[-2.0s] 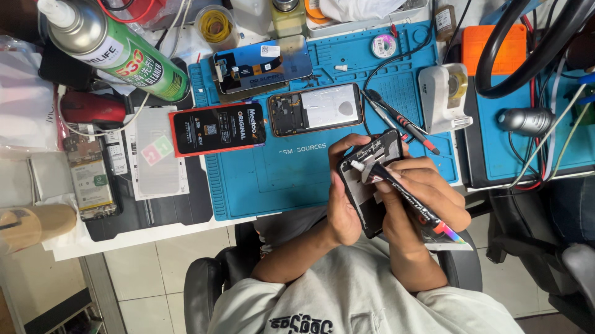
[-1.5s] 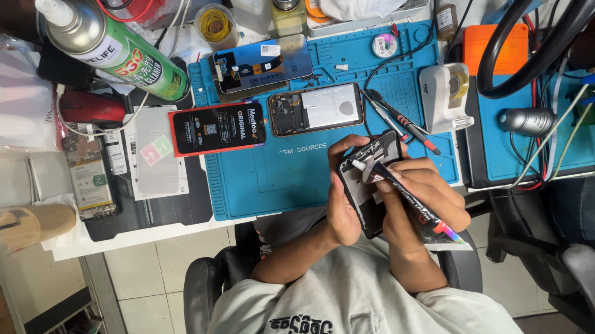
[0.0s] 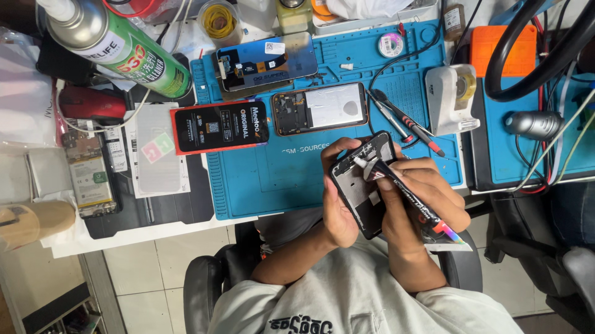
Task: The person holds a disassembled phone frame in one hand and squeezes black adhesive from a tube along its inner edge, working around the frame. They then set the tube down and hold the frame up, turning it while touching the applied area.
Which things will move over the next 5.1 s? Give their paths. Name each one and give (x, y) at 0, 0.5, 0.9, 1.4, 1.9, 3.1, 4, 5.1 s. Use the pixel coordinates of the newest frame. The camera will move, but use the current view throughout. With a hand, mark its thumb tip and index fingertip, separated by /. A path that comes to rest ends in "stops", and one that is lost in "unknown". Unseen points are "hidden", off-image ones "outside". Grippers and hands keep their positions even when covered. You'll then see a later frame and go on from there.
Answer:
black phone frame: (370, 184) (368, 184) (368, 185) (366, 186) (365, 186) (340, 157) (359, 178) (356, 178)
black adhesive tube: (412, 200) (415, 198) (415, 199) (415, 202) (421, 201) (554, 179) (420, 193) (417, 191)
left hand: (323, 177)/(355, 143) (322, 179)/(353, 144) (321, 179)/(351, 145) (319, 183)/(352, 150) (319, 185)/(351, 149) (274, 156)/(315, 123) (307, 181)/(353, 133) (305, 185)/(352, 136)
right hand: (381, 171)/(394, 171) (384, 170)/(396, 169) (384, 171)/(397, 171) (386, 172)/(399, 175) (391, 169)/(403, 172) (545, 169)/(541, 139) (379, 163)/(395, 160) (379, 160)/(393, 161)

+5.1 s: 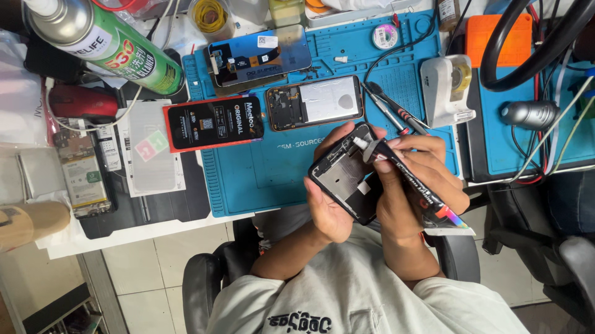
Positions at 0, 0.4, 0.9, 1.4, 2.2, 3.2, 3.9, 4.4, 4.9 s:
black phone frame: (352, 173) (352, 171) (352, 171) (352, 171) (352, 173) (336, 164) (376, 157) (401, 139) (395, 141)
black adhesive tube: (413, 184) (414, 180) (417, 178) (415, 178) (419, 177) (448, 185) (491, 116) (549, 100) (403, 205)
left hand: (300, 180)/(347, 130) (300, 179)/(346, 129) (301, 179)/(347, 129) (301, 179)/(346, 128) (299, 182)/(343, 128) (272, 182)/(304, 122) (277, 146)/(339, 129) (314, 125)/(386, 108) (320, 133)/(384, 118)
right hand: (375, 154)/(389, 154) (377, 150)/(392, 149) (381, 148)/(395, 150) (378, 148)/(394, 148) (382, 147)/(395, 148) (412, 160)/(422, 165) (496, 109)/(471, 99) (562, 95)/(528, 80) (363, 177)/(378, 167)

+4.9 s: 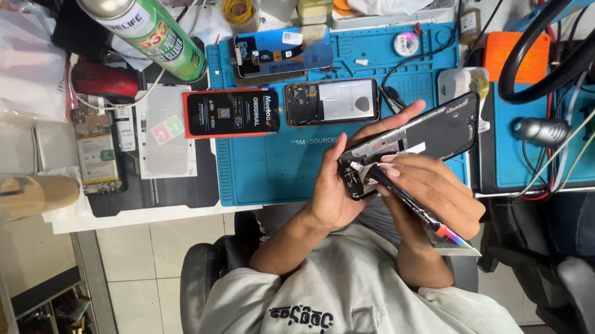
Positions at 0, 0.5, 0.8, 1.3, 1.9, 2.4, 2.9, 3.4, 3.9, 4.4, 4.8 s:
right hand: (374, 178)/(392, 168) (366, 183)/(385, 172) (365, 185)/(383, 173) (367, 179)/(388, 173) (366, 182)/(388, 174) (366, 183)/(388, 175) (371, 183)/(387, 175) (377, 173)/(397, 175) (373, 180)/(393, 181) (376, 179)/(394, 181) (384, 175)/(401, 177)

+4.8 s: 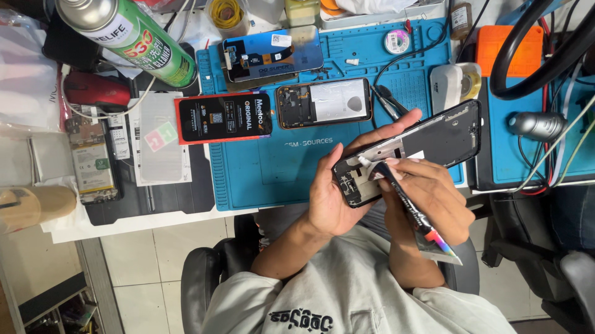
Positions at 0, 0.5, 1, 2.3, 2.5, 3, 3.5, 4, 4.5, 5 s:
black adhesive tube: (411, 208) (403, 210) (412, 206) (416, 206) (416, 206) (412, 208) (418, 208) (423, 205) (415, 209) (425, 203)
right hand: (379, 175)/(395, 177) (375, 178)/(391, 181) (379, 169)/(395, 172) (388, 170)/(401, 178) (389, 173)/(403, 179) (385, 172)/(401, 180) (391, 170)/(405, 179) (397, 167)/(412, 175) (389, 169)/(405, 179) (397, 166)/(411, 174)

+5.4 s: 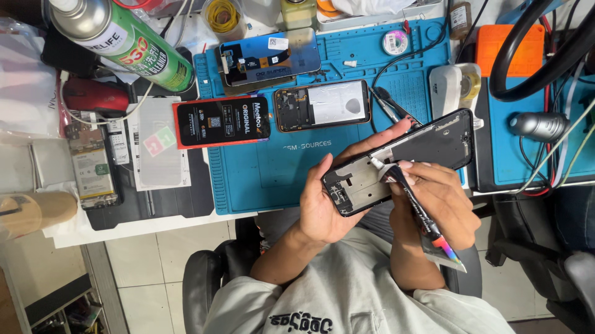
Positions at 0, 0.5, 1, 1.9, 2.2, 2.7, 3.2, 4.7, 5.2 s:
black adhesive tube: (417, 212) (427, 209) (431, 208) (433, 209) (435, 208) (437, 206) (430, 212) (439, 205) (438, 207)
right hand: (392, 174)/(408, 180) (400, 171)/(415, 179) (404, 170)/(420, 177) (408, 170)/(422, 180) (408, 169)/(424, 178) (415, 168)/(429, 178) (405, 175)/(421, 182) (414, 166)/(428, 175) (415, 166)/(430, 175)

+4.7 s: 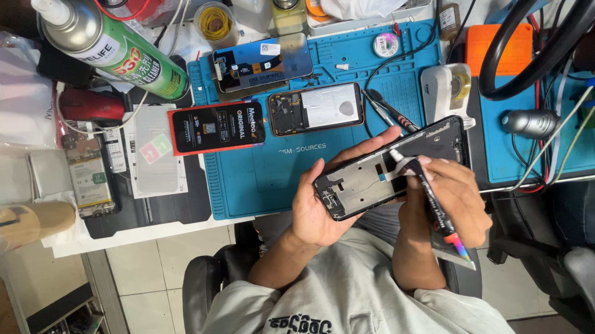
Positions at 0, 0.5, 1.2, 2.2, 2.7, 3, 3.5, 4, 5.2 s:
black phone frame: (389, 168) (388, 168) (385, 169) (370, 170) (365, 171) stops
black adhesive tube: (434, 205) (433, 206) (440, 202) (431, 198) (430, 196) (430, 197) (427, 200) (427, 201) (444, 162)
left hand: (319, 156)/(382, 137) (317, 156)/(380, 137) (315, 158)/(378, 139) (301, 160)/(362, 140) (295, 162)/(355, 141) (296, 162)/(358, 141) (295, 163)/(357, 142) (295, 164)/(354, 144) (329, 176)/(351, 133)
right hand: (409, 167)/(423, 175) (410, 166)/(424, 174) (418, 161)/(430, 172) (411, 160)/(424, 172) (407, 156)/(420, 165) (408, 159)/(421, 170) (406, 163)/(420, 170) (405, 163)/(419, 170) (392, 152)/(402, 131)

